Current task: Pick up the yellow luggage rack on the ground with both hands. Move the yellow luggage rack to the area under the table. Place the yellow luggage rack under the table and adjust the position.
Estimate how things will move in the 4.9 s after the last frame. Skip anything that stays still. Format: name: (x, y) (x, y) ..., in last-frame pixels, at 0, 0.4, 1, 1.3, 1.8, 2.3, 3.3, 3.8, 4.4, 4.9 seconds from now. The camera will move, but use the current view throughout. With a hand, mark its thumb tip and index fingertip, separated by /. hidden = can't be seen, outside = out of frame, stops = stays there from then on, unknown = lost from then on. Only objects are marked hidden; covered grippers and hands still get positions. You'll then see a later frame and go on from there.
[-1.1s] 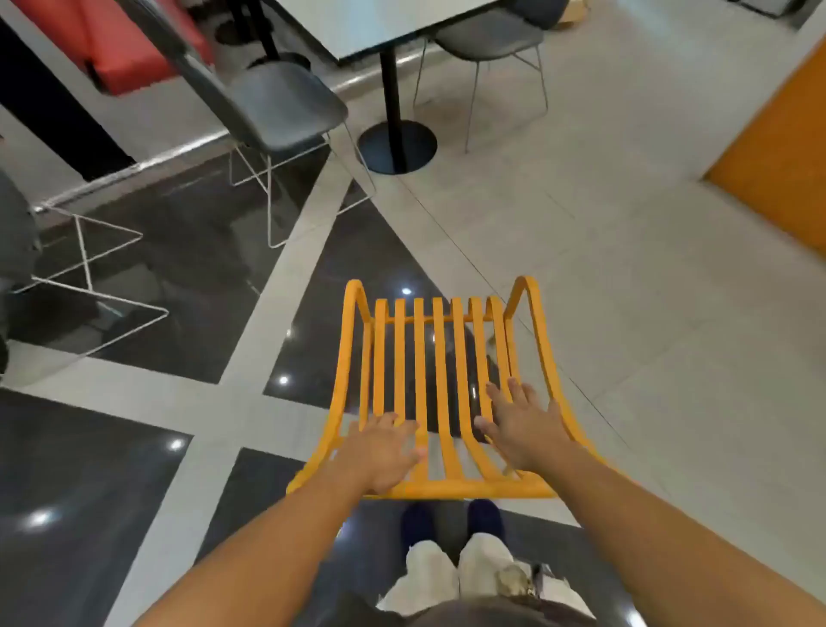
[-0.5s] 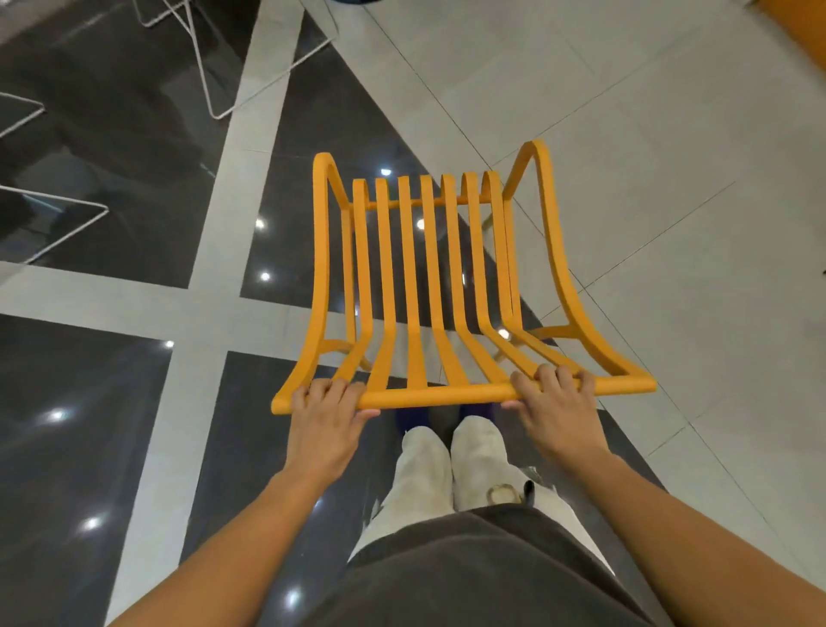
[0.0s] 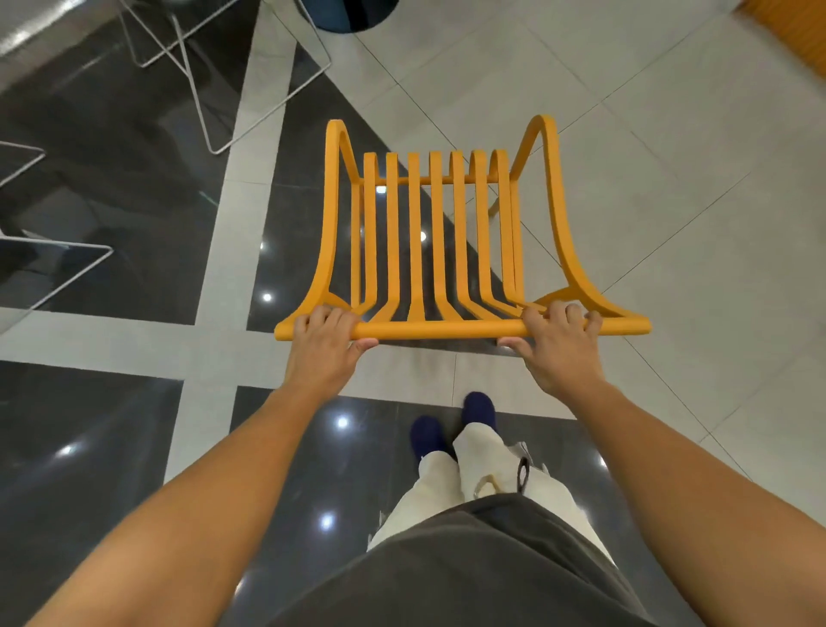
yellow slatted chair-like rack: (439, 248) (437, 154) (438, 35) outside outside outside outside outside outside outside
left hand: (371, 338)/(353, 328) (362, 227)/(343, 223) (371, 106)/(350, 115) (362, 59)/(341, 68) outside outside outside outside outside outside
right hand: (506, 333)/(528, 324) (490, 230)/(508, 226) (484, 107)/(503, 108) (470, 55)/(490, 59) outside outside outside outside outside outside

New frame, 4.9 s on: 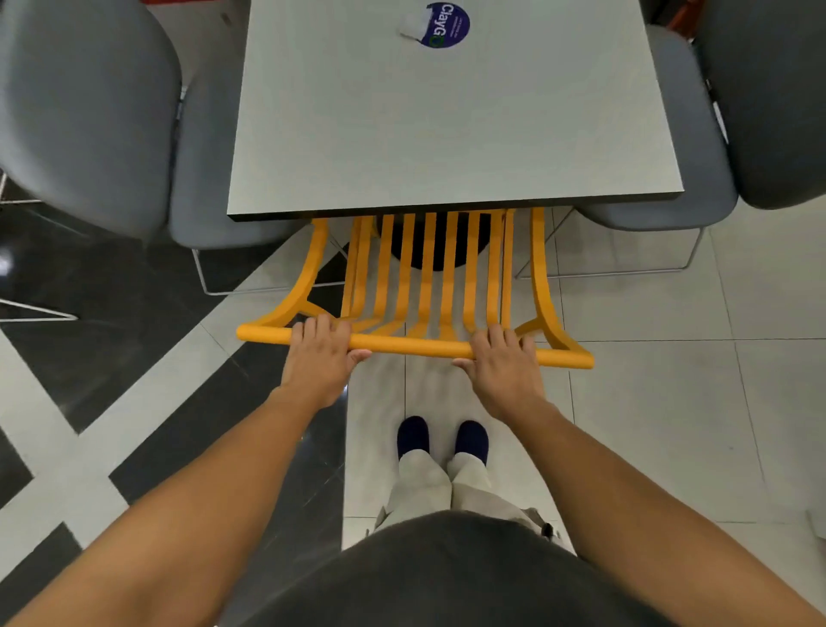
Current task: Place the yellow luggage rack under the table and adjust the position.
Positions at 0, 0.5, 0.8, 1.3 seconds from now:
yellow slatted chair-like rack: (426, 265) (446, 268) stops
left hand: (367, 345)/(338, 339) (406, 347)/(389, 339) (403, 349)/(382, 343) (410, 345)/(390, 330)
right hand: (456, 356)/(481, 347) (505, 349)/(528, 337) (500, 350)/(522, 342) (494, 346)/(518, 340)

